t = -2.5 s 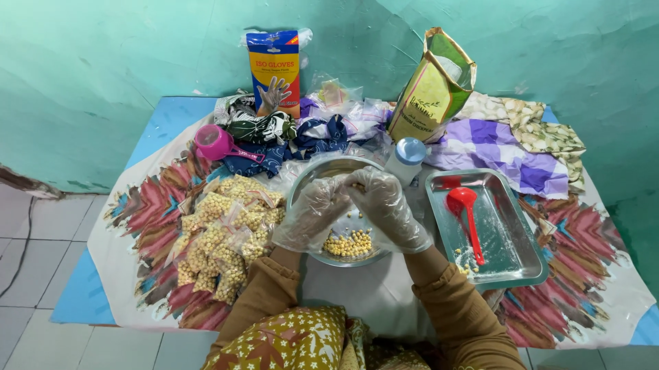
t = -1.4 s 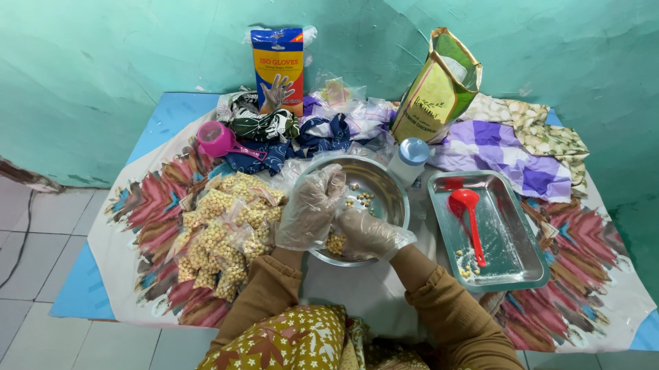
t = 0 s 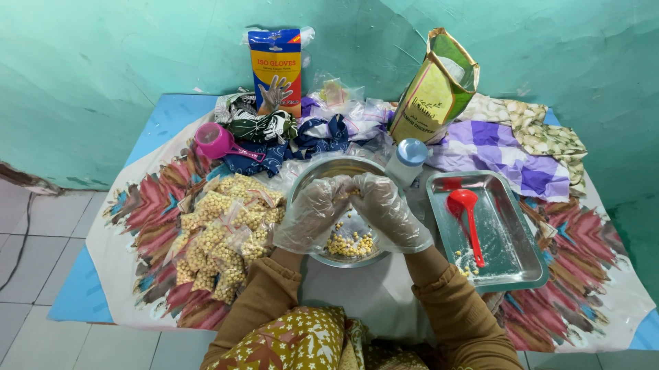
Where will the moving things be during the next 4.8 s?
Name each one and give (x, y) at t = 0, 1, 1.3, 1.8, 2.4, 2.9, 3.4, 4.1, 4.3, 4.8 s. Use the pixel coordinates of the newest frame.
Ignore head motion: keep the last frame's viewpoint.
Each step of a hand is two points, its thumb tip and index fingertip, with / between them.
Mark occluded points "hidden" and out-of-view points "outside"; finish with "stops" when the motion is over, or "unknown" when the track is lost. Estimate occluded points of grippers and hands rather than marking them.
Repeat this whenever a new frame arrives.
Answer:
small clear plastic snack bag: (342, 188) (339, 190) (339, 188) (332, 182) (324, 179) (332, 185) (332, 182) (322, 178) stops
left hand: (338, 187)/(333, 168) (314, 210)/(310, 200) (344, 188)/(339, 182) (346, 181)/(341, 178) (343, 181)/(332, 181) (351, 185)/(342, 180) (353, 188)/(340, 181) (339, 179)/(330, 174) stops
right hand: (349, 194)/(345, 188) (345, 193)/(344, 183) (342, 195)/(343, 188) (344, 186)/(346, 178) (337, 233)/(336, 225) (351, 190)/(349, 189) (348, 187)/(345, 175) (327, 225)/(334, 225) (330, 235)/(335, 231) (337, 235)/(342, 231)

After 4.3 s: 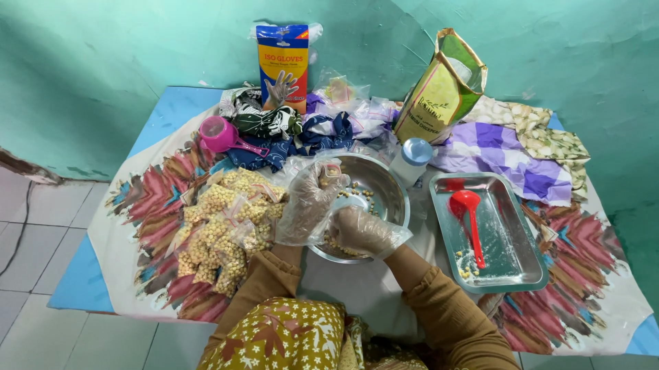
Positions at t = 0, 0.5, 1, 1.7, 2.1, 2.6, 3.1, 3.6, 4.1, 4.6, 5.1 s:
small clear plastic snack bag: (329, 174) (331, 175) (340, 186) (339, 185) (343, 184) (342, 187) (316, 201) (237, 219) (226, 216) hidden hidden
left hand: (348, 175)/(338, 170) (349, 175)/(340, 171) (359, 191)/(351, 182) (355, 192)/(343, 183) (359, 188)/(352, 181) (344, 174)/(349, 185) (321, 185)/(332, 194) (240, 210)/(237, 218) (234, 204)/(219, 200) (322, 163)/(319, 162) (348, 144)/(346, 147)
right hand: (332, 231)/(338, 228) (340, 231)/(345, 228) (354, 183)/(352, 174) (351, 183)/(348, 175) (356, 180)/(353, 174) (340, 183)/(349, 187) (311, 196)/(318, 204) (243, 205)/(244, 212) (241, 222)/(238, 211) (326, 178)/(329, 166) (357, 138)/(359, 139)

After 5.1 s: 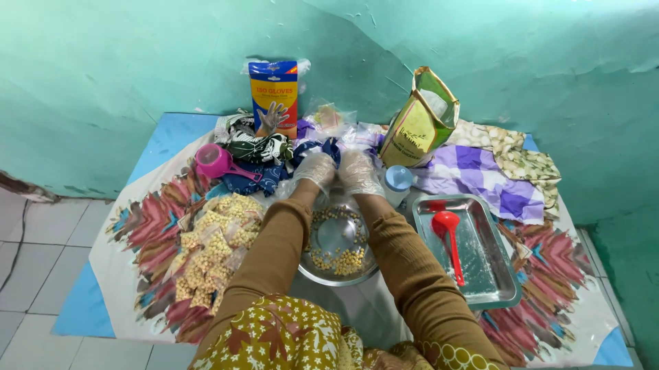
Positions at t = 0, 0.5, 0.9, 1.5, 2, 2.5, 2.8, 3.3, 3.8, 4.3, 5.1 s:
small clear plastic snack bag: hidden (337, 153) (332, 151) (336, 216) (337, 215) (334, 218) (331, 218) (328, 218) (317, 215) (311, 212) (312, 212)
left hand: (335, 173)/(333, 175) (335, 168)/(337, 170) (341, 157)/(338, 151) (333, 209)/(335, 202) (337, 219)/(332, 211) (338, 223)/(337, 210) (339, 220)/(335, 208) (340, 213)/(331, 204) (332, 214)/(322, 204) (327, 211)/(317, 200) (328, 210)/(327, 201)
right hand: (344, 163)/(346, 164) (346, 161)/(348, 162) (341, 145)/(338, 132) (341, 212)/(342, 200) (340, 213)/(340, 199) (334, 218)/(335, 215) (329, 219)/(326, 215) (328, 218)/(326, 214) (340, 256)/(339, 239) (322, 267)/(324, 249) (329, 264)/(326, 262)

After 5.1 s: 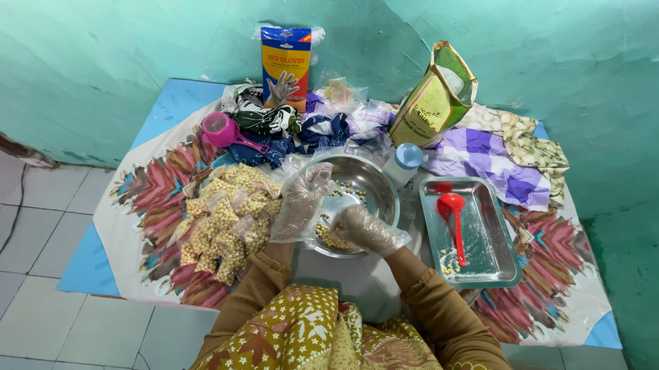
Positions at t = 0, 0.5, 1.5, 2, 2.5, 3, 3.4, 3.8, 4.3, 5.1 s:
small clear plastic snack bag: (321, 180) (338, 191) (324, 185) (321, 184) (320, 184) (334, 191) (337, 192) (329, 187) (325, 186) (330, 190)
left hand: (338, 179)/(337, 169) (356, 198)/(353, 181) (337, 184)/(333, 179) (337, 182)/(329, 174) (337, 186)/(330, 173) (359, 190)/(354, 182) (355, 193)/(347, 171) (344, 192)/(333, 160) (338, 189)/(333, 167) (345, 190)/(342, 182)
right hand: (333, 235)/(330, 233) (339, 192)/(337, 182) (350, 242)/(347, 228) (331, 238)/(326, 221) (330, 234)/(328, 228) (345, 192)/(342, 185) (337, 192)/(334, 182) (352, 201)/(348, 188) (321, 239)/(323, 224) (346, 195)/(341, 186)

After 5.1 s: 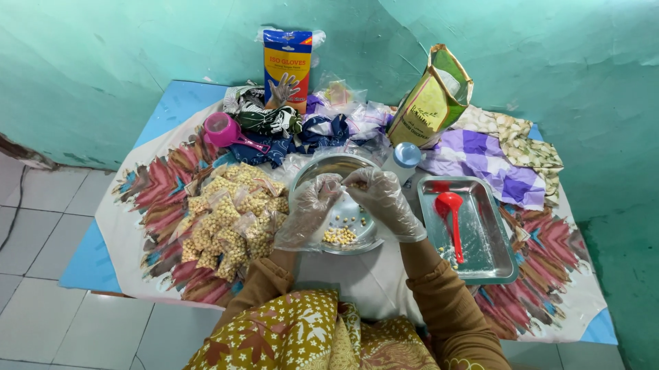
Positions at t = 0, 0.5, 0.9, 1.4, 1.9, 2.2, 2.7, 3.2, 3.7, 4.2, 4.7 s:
small clear plastic snack bag: (331, 188) (333, 187) (322, 181) (319, 182) (319, 181) (320, 182) (322, 181) (336, 189) stops
left hand: (345, 188)/(342, 181) (346, 190)/(346, 181) (332, 180)/(328, 169) (334, 178)/(326, 168) (332, 182)/(329, 171) (330, 178)/(328, 168) (335, 182)/(332, 171) (350, 193)/(348, 186) (347, 199)/(345, 190) (344, 191)/(344, 187) (352, 190)/(342, 183)
right hand: (346, 192)/(342, 184) (338, 184)/(335, 178) (341, 220)/(344, 201) (336, 212)/(338, 183) (321, 242)/(330, 222) (339, 243)/(336, 219) (338, 231)/(336, 228) (337, 189)/(335, 181) (333, 188)/(331, 181) (340, 246)/(342, 221) (329, 230)/(329, 223)

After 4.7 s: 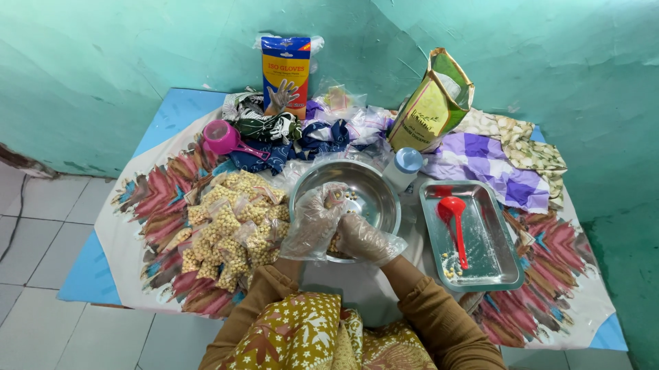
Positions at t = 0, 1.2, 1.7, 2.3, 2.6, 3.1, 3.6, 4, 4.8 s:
small clear plastic snack bag: (334, 197) (332, 186) (325, 184) (332, 192) (336, 195) (334, 193) (322, 187) (320, 187) (332, 194)
left hand: (351, 198)/(342, 190) (344, 192)/(340, 176) (341, 186)/(333, 167) (349, 195)/(346, 179) (352, 202)/(340, 196) (348, 197)/(343, 191) (341, 184)/(335, 179) (347, 185)/(335, 178) (345, 198)/(343, 193)
right hand: (329, 238)/(329, 230) (350, 206)/(350, 190) (337, 246)/(337, 239) (353, 197)/(349, 191) (342, 194)/(340, 184) (340, 202)/(341, 195) (346, 219)/(342, 209) (324, 238)/(333, 228) (349, 195)/(345, 190)

